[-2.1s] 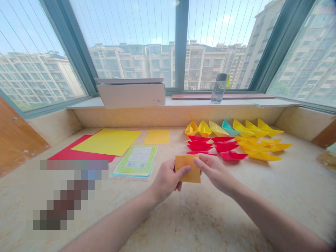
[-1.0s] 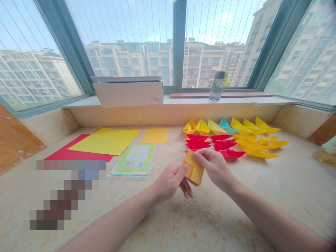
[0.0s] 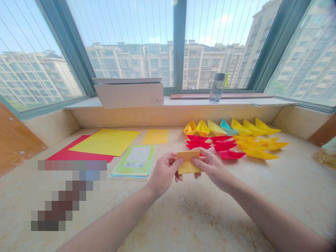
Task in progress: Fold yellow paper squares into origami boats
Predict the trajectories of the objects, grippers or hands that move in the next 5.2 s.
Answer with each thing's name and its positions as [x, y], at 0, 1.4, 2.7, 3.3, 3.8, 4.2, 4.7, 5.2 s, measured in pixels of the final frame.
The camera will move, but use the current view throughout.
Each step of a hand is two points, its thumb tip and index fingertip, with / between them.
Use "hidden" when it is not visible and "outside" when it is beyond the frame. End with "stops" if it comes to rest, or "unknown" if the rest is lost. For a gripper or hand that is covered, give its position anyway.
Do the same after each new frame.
folded yellow paper: [188, 162] [189, 161] [190, 164] [191, 160] [193, 161] [192, 159] [191, 161] [177, 165]
left hand: [185, 158]/[183, 160] [183, 157]/[186, 163] [190, 168]/[186, 182] [187, 166]/[185, 182] [188, 167]/[187, 179] [183, 162]/[186, 174] [192, 180]/[192, 164] [186, 162]/[182, 172]
right hand: [192, 159]/[190, 158] [197, 162]/[191, 160] [198, 159]/[196, 173] [199, 159]/[201, 178] [197, 160]/[197, 174] [196, 159]/[197, 173] [198, 159]/[194, 177] [187, 169]/[189, 177]

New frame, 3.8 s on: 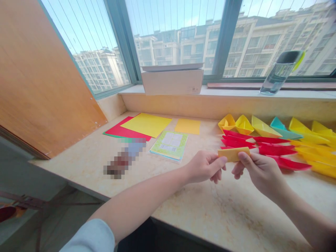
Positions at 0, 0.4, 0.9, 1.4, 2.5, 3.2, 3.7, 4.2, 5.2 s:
folded yellow paper: [234, 154] [232, 152] [232, 154] [214, 154] [222, 151] [221, 145] [219, 145] [214, 148] [221, 157]
left hand: [228, 159]/[224, 171] [221, 152]/[222, 166] [235, 172]/[233, 157] [227, 153]/[218, 163] [222, 151]/[220, 145] [209, 140]/[211, 140] [205, 135]/[204, 135] [207, 137]/[199, 129] [220, 149]/[223, 151]
right hand: [239, 154]/[235, 169] [239, 153]/[235, 168] [241, 153]/[233, 170] [225, 161]/[224, 169] [229, 154]/[226, 145] [239, 147]/[238, 136] [237, 151]/[237, 134] [233, 153]/[225, 150] [234, 153]/[231, 155]

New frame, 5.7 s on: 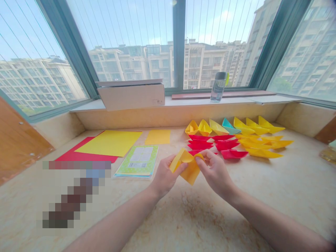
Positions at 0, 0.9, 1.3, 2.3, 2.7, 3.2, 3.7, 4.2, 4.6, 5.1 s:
folded yellow paper: [188, 167] [187, 167] [187, 167] [188, 167] [183, 161] stops
left hand: [189, 164]/[189, 161] [189, 165]/[187, 164] [190, 167]/[189, 170] [192, 167]/[190, 170] [187, 161]/[187, 159] [187, 162]/[191, 162] stops

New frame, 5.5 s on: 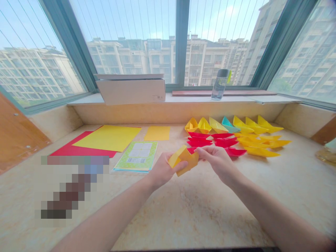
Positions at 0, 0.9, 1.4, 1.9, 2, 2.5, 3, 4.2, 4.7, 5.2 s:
folded yellow paper: [185, 160] [186, 159] [186, 167] [191, 183] [193, 185] [188, 166] [186, 165] [191, 171] [186, 173] [185, 173]
left hand: [189, 163]/[188, 162] [188, 159]/[190, 161] [177, 147]/[179, 145] [193, 173]/[197, 172] [195, 174]/[200, 172] [188, 159]/[190, 158] [185, 159]/[182, 151] [188, 163]/[190, 169] [188, 161]/[187, 171] [187, 161]/[187, 169]
right hand: [196, 149]/[191, 153] [197, 149]/[191, 156] [194, 154]/[192, 160] [189, 160]/[189, 166] [189, 161]/[188, 166] [188, 168]/[185, 151] [192, 161]/[187, 159] [193, 157]/[189, 155] [194, 162]/[184, 158] [193, 164]/[186, 161]

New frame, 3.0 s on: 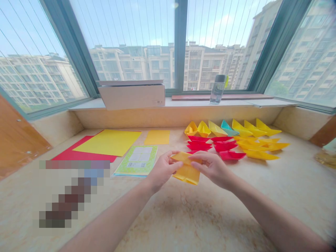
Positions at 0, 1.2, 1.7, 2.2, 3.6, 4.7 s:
folded yellow paper: [187, 169] [192, 175] [187, 177] [186, 178] [186, 176] [182, 171]
left hand: [185, 163]/[183, 155] [189, 167]/[190, 173] [188, 165]/[188, 175] [187, 165]/[188, 174] [191, 176]/[188, 165] [184, 173]/[187, 167]
right hand: [193, 165]/[188, 163] [193, 161]/[189, 159] [195, 166]/[184, 162] [193, 168]/[186, 165] [195, 160]/[196, 162] [194, 165]/[193, 166]

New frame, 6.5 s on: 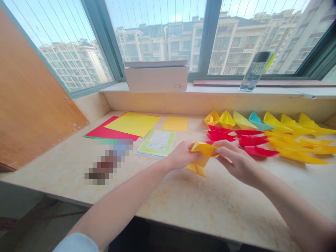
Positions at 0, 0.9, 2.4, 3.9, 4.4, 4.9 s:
folded yellow paper: [202, 157] [204, 158] [204, 156] [206, 150] [210, 153] [210, 165]
left hand: [203, 156]/[205, 154] [210, 157]/[210, 153] [211, 155]/[212, 149] [210, 153]/[211, 144] [208, 146]/[212, 146] [208, 155]/[207, 157]
right hand: [218, 157]/[213, 157] [220, 157]/[214, 156] [215, 153]/[213, 153] [219, 149]/[207, 144] [219, 149]/[209, 142] [214, 153]/[210, 142]

